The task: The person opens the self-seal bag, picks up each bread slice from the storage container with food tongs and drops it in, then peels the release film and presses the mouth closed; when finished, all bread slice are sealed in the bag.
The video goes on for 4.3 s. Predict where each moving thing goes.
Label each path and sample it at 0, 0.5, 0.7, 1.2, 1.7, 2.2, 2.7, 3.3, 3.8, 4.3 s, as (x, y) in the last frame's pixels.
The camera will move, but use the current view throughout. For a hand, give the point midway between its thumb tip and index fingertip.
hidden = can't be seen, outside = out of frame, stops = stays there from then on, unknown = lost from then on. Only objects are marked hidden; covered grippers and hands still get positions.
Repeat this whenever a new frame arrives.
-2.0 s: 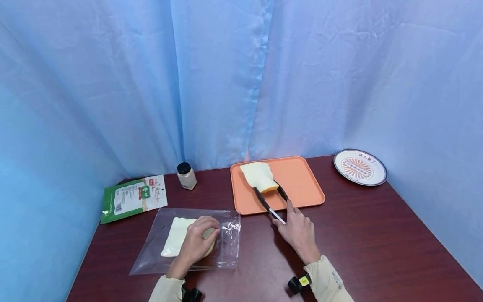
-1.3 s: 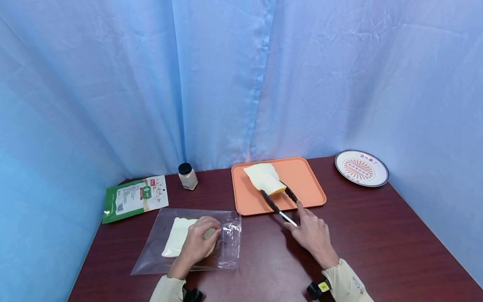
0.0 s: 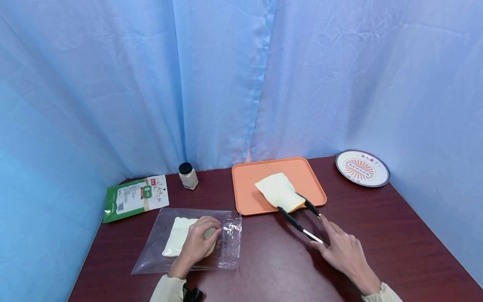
white bread slice: (279, 192) (279, 202) (279, 204) (276, 212) (269, 223) (261, 231) (253, 237) (244, 241) (243, 247) (240, 245)
black and steel food tongs: (317, 229) (319, 238) (320, 240) (319, 248) (315, 253) (309, 260) (302, 263) (294, 265) (293, 269) (290, 266)
right hand: (318, 227) (322, 237) (322, 240) (321, 247) (318, 256) (312, 262) (305, 266) (298, 267) (298, 272) (294, 268)

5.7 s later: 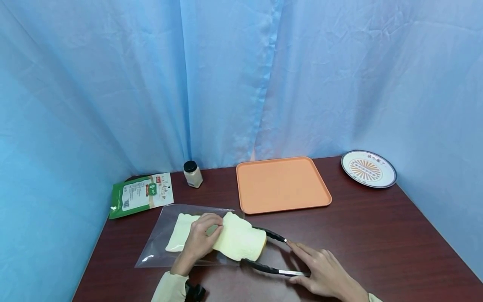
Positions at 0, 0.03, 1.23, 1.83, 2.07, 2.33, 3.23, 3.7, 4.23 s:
white bread slice: (239, 237) (239, 237) (236, 235) (228, 234) (224, 234) (220, 233) (207, 232) (201, 232) (195, 232)
black and steel food tongs: (286, 257) (286, 257) (281, 244) (271, 241) (266, 240) (261, 239) (249, 237) (243, 237) (240, 236)
right hand: (290, 258) (290, 257) (285, 246) (275, 243) (271, 242) (266, 241) (253, 238) (248, 237) (244, 236)

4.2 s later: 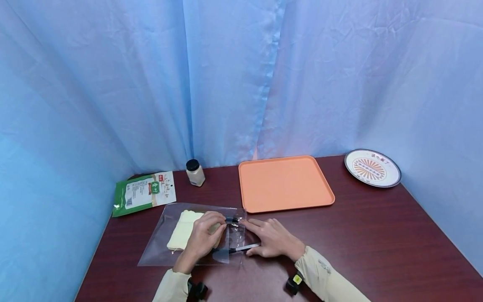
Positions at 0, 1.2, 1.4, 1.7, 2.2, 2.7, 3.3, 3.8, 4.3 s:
black and steel food tongs: (242, 235) (239, 232) (240, 231) (244, 231) (256, 232) (271, 232) (306, 220) (333, 214) (355, 213)
right hand: (246, 235) (244, 232) (246, 232) (250, 232) (261, 232) (276, 234) (309, 220) (336, 214) (358, 214)

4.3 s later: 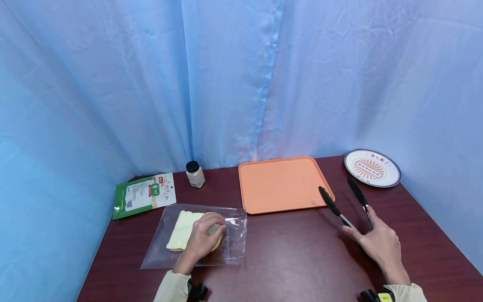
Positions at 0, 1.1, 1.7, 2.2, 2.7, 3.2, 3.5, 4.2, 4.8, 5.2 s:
black and steel food tongs: (355, 213) (373, 216) (372, 218) stops
left hand: (230, 224) (229, 223) (229, 223) (230, 224) (230, 223) (228, 219) (229, 209) (241, 203) (244, 212) (243, 210)
right hand: (358, 214) (375, 218) (371, 218) (367, 209) (333, 209) (294, 208) (273, 206) (251, 204) stops

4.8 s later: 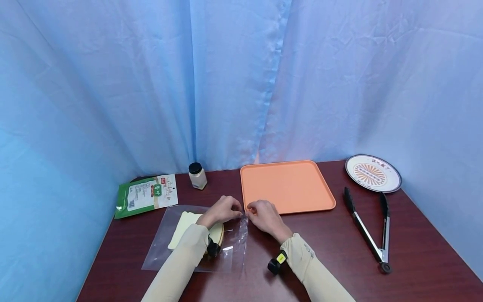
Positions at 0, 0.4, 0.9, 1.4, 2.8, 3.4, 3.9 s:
left hand: (246, 214) (245, 212) (238, 206) stops
right hand: (251, 210) (250, 207) (248, 200) (240, 199) (242, 202) (247, 202) (251, 204)

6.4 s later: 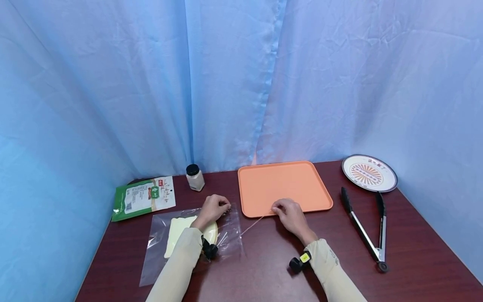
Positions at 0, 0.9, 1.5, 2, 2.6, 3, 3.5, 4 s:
thin clear release film strip: (249, 228) (265, 232) (270, 235) (279, 229) (286, 227) stops
left hand: (234, 205) (235, 205) (235, 205) (235, 205) (235, 205) (235, 204) (231, 197) (222, 200)
right hand: (275, 208) (294, 214) (302, 220) (313, 220) (319, 219) (319, 218) (311, 217) (278, 230)

